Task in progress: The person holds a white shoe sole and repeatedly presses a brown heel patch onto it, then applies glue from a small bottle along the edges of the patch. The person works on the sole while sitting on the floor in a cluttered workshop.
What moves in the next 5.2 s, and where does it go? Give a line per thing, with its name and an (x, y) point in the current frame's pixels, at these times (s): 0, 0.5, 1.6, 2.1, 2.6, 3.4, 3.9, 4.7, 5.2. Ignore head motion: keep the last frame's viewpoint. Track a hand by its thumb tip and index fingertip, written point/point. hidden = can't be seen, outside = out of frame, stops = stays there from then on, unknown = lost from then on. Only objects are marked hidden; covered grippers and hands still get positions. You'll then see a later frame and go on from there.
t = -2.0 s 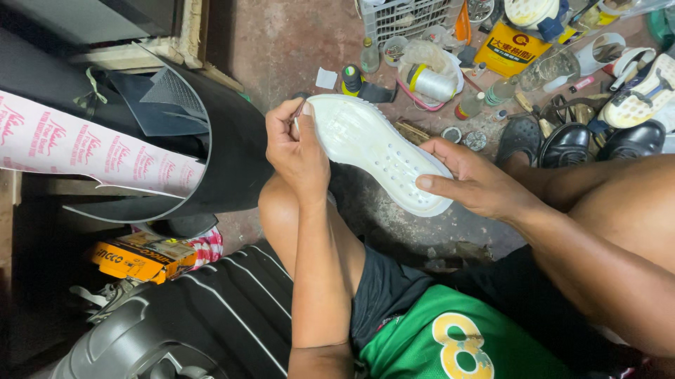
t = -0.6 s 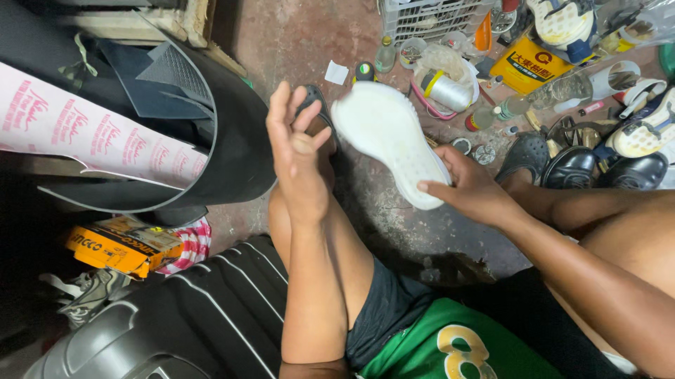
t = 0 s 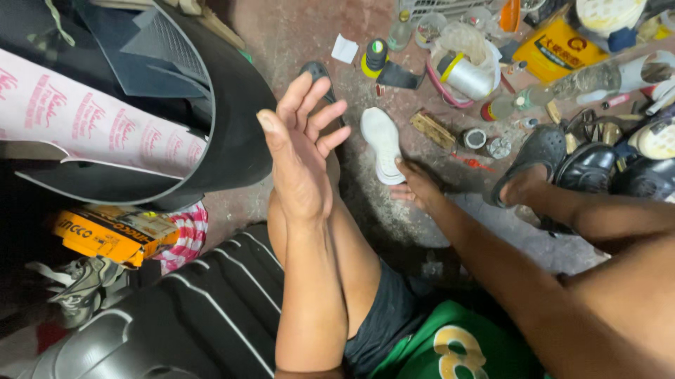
white shoe sole: (383, 144) (383, 117) stops
white shoe sole: hidden (365, 175) hidden hidden (297, 161) (462, 115) (490, 125) (522, 134) (518, 132)
brown heel patch: hidden (438, 187) (448, 196) (450, 147) (489, 34) (614, 40) outside (555, 91) (556, 102)
left hand: (261, 122)/(306, 79) (255, 120)/(306, 78) (342, 94)/(336, 98) (343, 168)/(337, 165) (306, 163)/(295, 152) (462, 84)/(442, 22) (495, 113)/(484, 76) (528, 108)/(546, 75) (534, 115)/(548, 71)
right hand: (397, 162)/(396, 165) (413, 210)/(413, 211) (444, 188)/(457, 190) (453, 143)/(462, 139) (500, 40)/(500, 7) outside/(655, 46) outside (567, 124)/(578, 118) (553, 148)/(584, 72)

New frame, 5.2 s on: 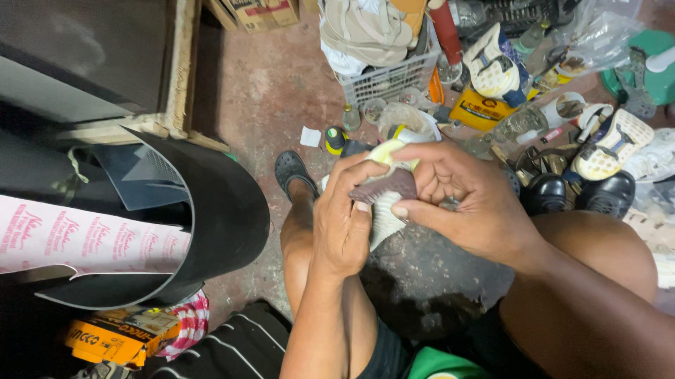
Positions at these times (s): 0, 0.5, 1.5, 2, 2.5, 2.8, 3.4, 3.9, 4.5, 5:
white shoe sole: (386, 202) (393, 197) (398, 204) (398, 203) (396, 203) (398, 209) (396, 210) (395, 212) (393, 206) (387, 197)
brown heel patch: (388, 184) (425, 159) (415, 178) (413, 178) (412, 177) (409, 178) (403, 181) (407, 176) (407, 168) (395, 159)
left hand: (365, 199)/(377, 166) (375, 199)/(372, 154) (391, 206)/(389, 163) (391, 207)/(387, 162) (383, 201)/(385, 161) (382, 186)/(386, 165) (385, 185)/(385, 166) (385, 186)/(379, 171) (385, 183)/(373, 170) (371, 179)/(361, 165)
right hand: (401, 213)/(399, 163) (452, 174)/(453, 145) (426, 184)/(428, 167) (423, 182)/(427, 166) (418, 183)/(423, 168) (415, 183)/(418, 172) (413, 186)/(418, 178) (419, 186)/(415, 163) (419, 188)/(415, 146) (417, 175)/(421, 148)

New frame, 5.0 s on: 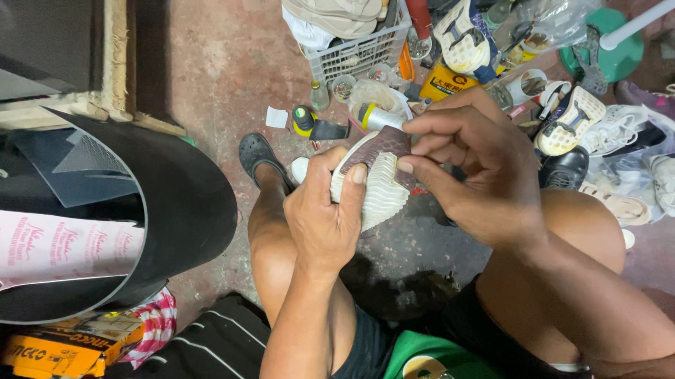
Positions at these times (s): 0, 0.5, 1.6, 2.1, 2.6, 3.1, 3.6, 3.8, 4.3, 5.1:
white shoe sole: (376, 186) (373, 179) (371, 186) (372, 195) (373, 186) (365, 188) (370, 185) (368, 188) (369, 199) (344, 195)
brown heel patch: (384, 144) (375, 139) (368, 139) (364, 139) (368, 137) (358, 136) (366, 140) (362, 145) (362, 151) (328, 168)
left hand: (358, 167)/(346, 152) (352, 163)/(340, 150) (343, 162)/(336, 151) (339, 165)/(337, 153) (345, 165)/(337, 153) (332, 166)/(328, 152) (350, 172)/(340, 157) (358, 172)/(347, 157) (353, 170)/(357, 161) (315, 183)/(317, 172)
right hand: (407, 162)/(413, 132) (399, 160)/(405, 130) (388, 157)/(398, 153) (383, 163)/(397, 157) (391, 158)/(407, 142) (388, 177)/(383, 150) (392, 173)/(388, 170) (386, 175)/(384, 170) (378, 174)/(379, 177) (342, 183)/(345, 178)

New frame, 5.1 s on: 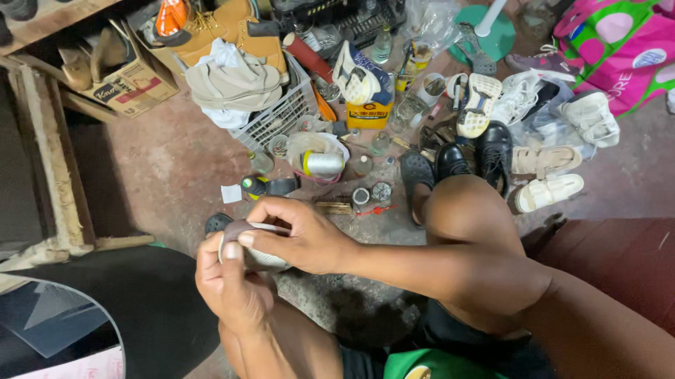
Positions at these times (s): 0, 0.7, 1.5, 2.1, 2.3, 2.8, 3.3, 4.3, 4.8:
white shoe sole: (258, 248) (268, 252) (252, 236) (299, 269) (275, 266) (291, 260) (297, 257) (300, 267) (233, 299)
brown heel patch: (235, 232) hidden hidden (237, 256) (236, 264) (231, 246) (236, 202) (192, 246) (167, 270)
left hand: (230, 248)/(232, 237) (191, 245)/(213, 237) (153, 248)/(175, 210) (247, 255)/(243, 241) (237, 275)/(241, 253) (241, 246)/(237, 230) (245, 218)/(234, 199) (238, 215)/(238, 203) (164, 269)/(161, 238)
right hand: (246, 241)/(251, 236) (261, 225)/(246, 206) (297, 249)/(295, 230) (287, 274)/(268, 235) (276, 279)/(267, 263) (273, 258)/(277, 233) (274, 203)/(276, 203) (260, 217)/(253, 205) (269, 343)/(254, 289)

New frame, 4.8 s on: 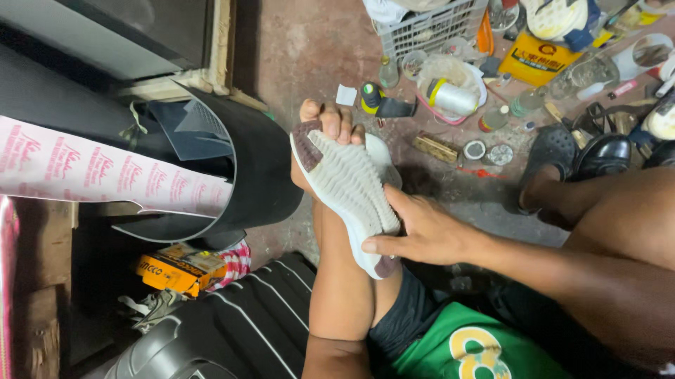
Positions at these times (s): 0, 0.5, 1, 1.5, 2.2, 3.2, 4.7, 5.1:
white shoe sole: (348, 195) (382, 123) (383, 120) (389, 119) (386, 114) (388, 146) (346, 109) (346, 121)
brown heel patch: (306, 141) (352, 82) (354, 85) (355, 87) (348, 84) (333, 62) (292, 57) (305, 61)
left hand: (303, 140)/(312, 109) (352, 112)/(359, 84) (346, 122)/(356, 89) (353, 122)/(361, 92) (359, 136)/(360, 98) (321, 124)/(345, 91) (285, 146)/(351, 102) (287, 152)/(356, 112)
right hand: (366, 248)/(365, 196) (407, 172)/(440, 127) (410, 168)/(443, 120) (414, 168)/(445, 120) (409, 167)/(438, 123) (442, 192)/(382, 186) (592, 98)/(559, 81) outside/(638, 160)

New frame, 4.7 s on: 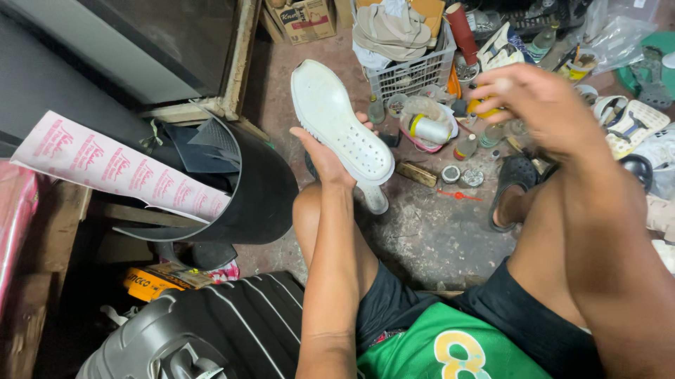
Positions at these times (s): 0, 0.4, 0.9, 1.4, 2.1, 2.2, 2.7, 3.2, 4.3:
white shoe sole: (337, 121) (341, 127) (317, 117) (265, 168) (316, 246) (316, 249) (331, 252) stops
brown heel patch: (302, 64) (311, 65) (268, 67) (211, 136) hidden hidden hidden hidden hidden
left hand: (290, 132)/(342, 102) (292, 132)/(346, 108) (276, 137)/(317, 100) (224, 196)/(262, 153) (292, 247)/(307, 239) (291, 249)/(308, 242) (305, 259)/(317, 260) (334, 238)/(359, 235) (308, 219)/(288, 205)
right hand: (503, 88)/(484, 82) (607, 150)/(559, 159) (612, 208)/(590, 214) (585, 230)/(587, 236) (477, 183)/(493, 166) (470, 172)/(487, 162) (474, 168)/(488, 156) (540, 148)/(516, 149) (509, 189)/(494, 191)

